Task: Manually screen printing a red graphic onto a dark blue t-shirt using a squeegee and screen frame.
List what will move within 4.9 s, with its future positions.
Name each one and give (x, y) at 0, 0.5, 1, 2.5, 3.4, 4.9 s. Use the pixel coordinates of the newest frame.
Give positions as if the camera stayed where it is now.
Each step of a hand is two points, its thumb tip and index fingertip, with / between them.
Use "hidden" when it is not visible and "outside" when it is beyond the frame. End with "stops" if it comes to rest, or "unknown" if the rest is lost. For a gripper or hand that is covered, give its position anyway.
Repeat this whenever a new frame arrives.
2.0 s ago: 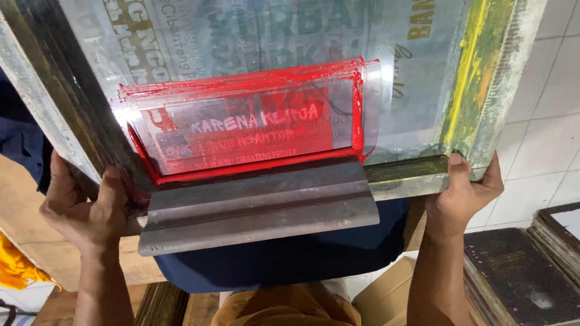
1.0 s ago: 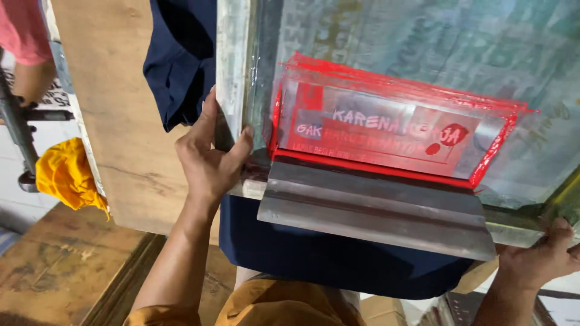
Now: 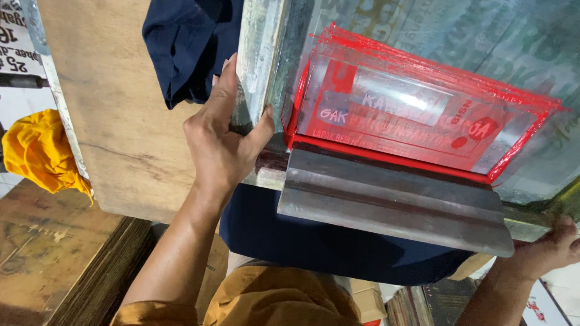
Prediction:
screen printing frame: (435, 91) (436, 93) (450, 85) (479, 57) (463, 72) (536, 307)
gray metal squeegee: (395, 201) (395, 201) (395, 201) (455, 110) (410, 172) (375, 311)
left hand: (268, 107)/(232, 60) (266, 111)/(233, 61) (264, 106)/(226, 59) (264, 102)/(231, 53) (265, 98)/(228, 51) (392, 289)/(408, 256)
right hand: (561, 220)/(570, 214) (560, 218)/(569, 216) (571, 232)/outside (467, 153)/(453, 107) (417, 189)/(407, 158) outside

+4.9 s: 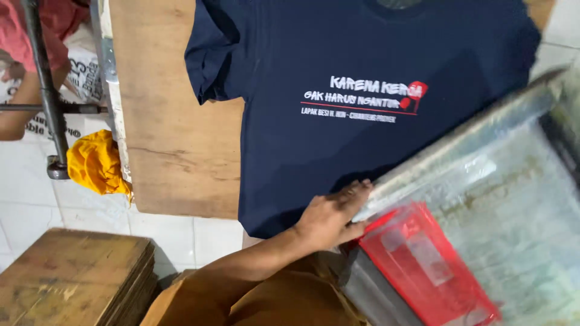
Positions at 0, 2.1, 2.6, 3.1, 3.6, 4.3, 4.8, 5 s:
screen printing frame: (498, 240) outside outside (497, 232) (397, 99) (389, 96) stops
left hand: (366, 223)/(370, 191) outside/(414, 321) outside/(411, 291) (342, 253)/(337, 218) (261, 141)/(237, 112) (265, 129)/(259, 104) (264, 128)/(256, 104) (263, 128)/(258, 109)

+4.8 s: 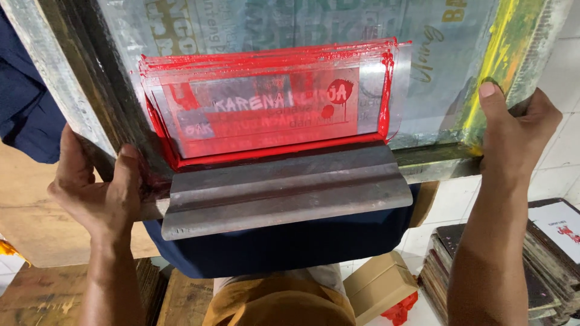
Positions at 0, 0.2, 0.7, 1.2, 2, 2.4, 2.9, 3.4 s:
screen printing frame: (290, 63) (289, 64) (289, 65) (288, 71) (297, 75) (294, 77) (286, 66) (289, 65)
left hand: (122, 151)/(100, 120) (120, 151)/(104, 127) (122, 150)/(93, 117) (122, 151)/(90, 116) (131, 153)/(76, 128) (135, 153)/(79, 130) (126, 153)/(88, 124) (125, 154)/(88, 124)
right hand: (486, 84)/(521, 122) (486, 84)/(524, 123) (489, 85)/(523, 122) (487, 88)/(509, 100) (488, 163)/(478, 139) (473, 146)/(479, 132) (464, 140)/(476, 130) (464, 141)/(477, 126)

